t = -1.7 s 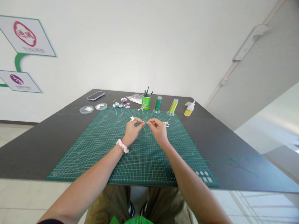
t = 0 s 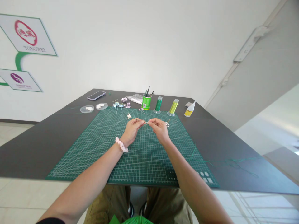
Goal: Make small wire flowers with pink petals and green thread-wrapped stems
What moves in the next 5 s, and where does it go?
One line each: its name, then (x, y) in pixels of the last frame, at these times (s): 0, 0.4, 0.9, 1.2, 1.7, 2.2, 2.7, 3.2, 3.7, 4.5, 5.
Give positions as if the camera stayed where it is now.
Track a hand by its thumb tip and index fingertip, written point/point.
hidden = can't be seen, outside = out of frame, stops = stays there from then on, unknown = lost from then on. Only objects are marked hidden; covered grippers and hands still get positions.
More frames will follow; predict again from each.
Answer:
right hand: (148, 122)/(149, 125) (146, 123)/(148, 126) (148, 122)/(149, 125) (149, 122)/(150, 125) (146, 124)/(146, 127) (145, 124)/(143, 125) (147, 121)/(146, 124) (150, 119)/(150, 124) (155, 116)/(154, 121) (146, 123)/(148, 125) (146, 123)/(148, 126)

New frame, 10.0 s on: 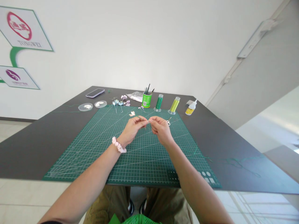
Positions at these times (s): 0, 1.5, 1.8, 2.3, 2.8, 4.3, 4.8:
left hand: (149, 123)/(147, 122) (147, 121)/(145, 121) (148, 121)/(145, 121) (148, 120)/(145, 120) (146, 118)/(143, 119) stops

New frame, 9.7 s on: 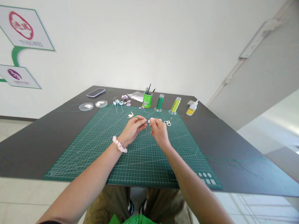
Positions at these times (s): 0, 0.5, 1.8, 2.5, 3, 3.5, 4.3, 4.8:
pale-petaled wire flower with green stem: (133, 116) (133, 117) (133, 117) (128, 113) (127, 112) (127, 112) (129, 113) (131, 114)
left hand: (148, 120)/(144, 120) (148, 120)/(145, 120) (149, 122)/(146, 122) (142, 116)/(140, 116) (141, 115)/(139, 116) (142, 115)/(140, 116) (144, 117)/(142, 118) (146, 118)/(143, 119)
right hand: (149, 119)/(150, 127) (148, 118)/(151, 128) (146, 119)/(152, 130) (152, 119)/(150, 126) (154, 122)/(156, 125) (160, 120)/(158, 117) (148, 122)/(148, 122) (150, 120)/(151, 124)

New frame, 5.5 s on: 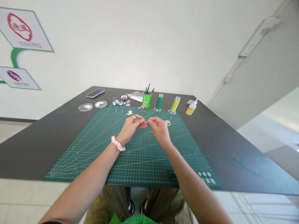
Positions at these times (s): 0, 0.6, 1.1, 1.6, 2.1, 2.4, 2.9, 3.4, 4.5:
right hand: (147, 120)/(149, 124) (147, 119)/(151, 127) (152, 124)/(152, 122) (154, 123)/(156, 120) (148, 122)/(150, 123) (148, 121)/(149, 125) (148, 121)/(149, 124) (151, 131)/(152, 133) unknown

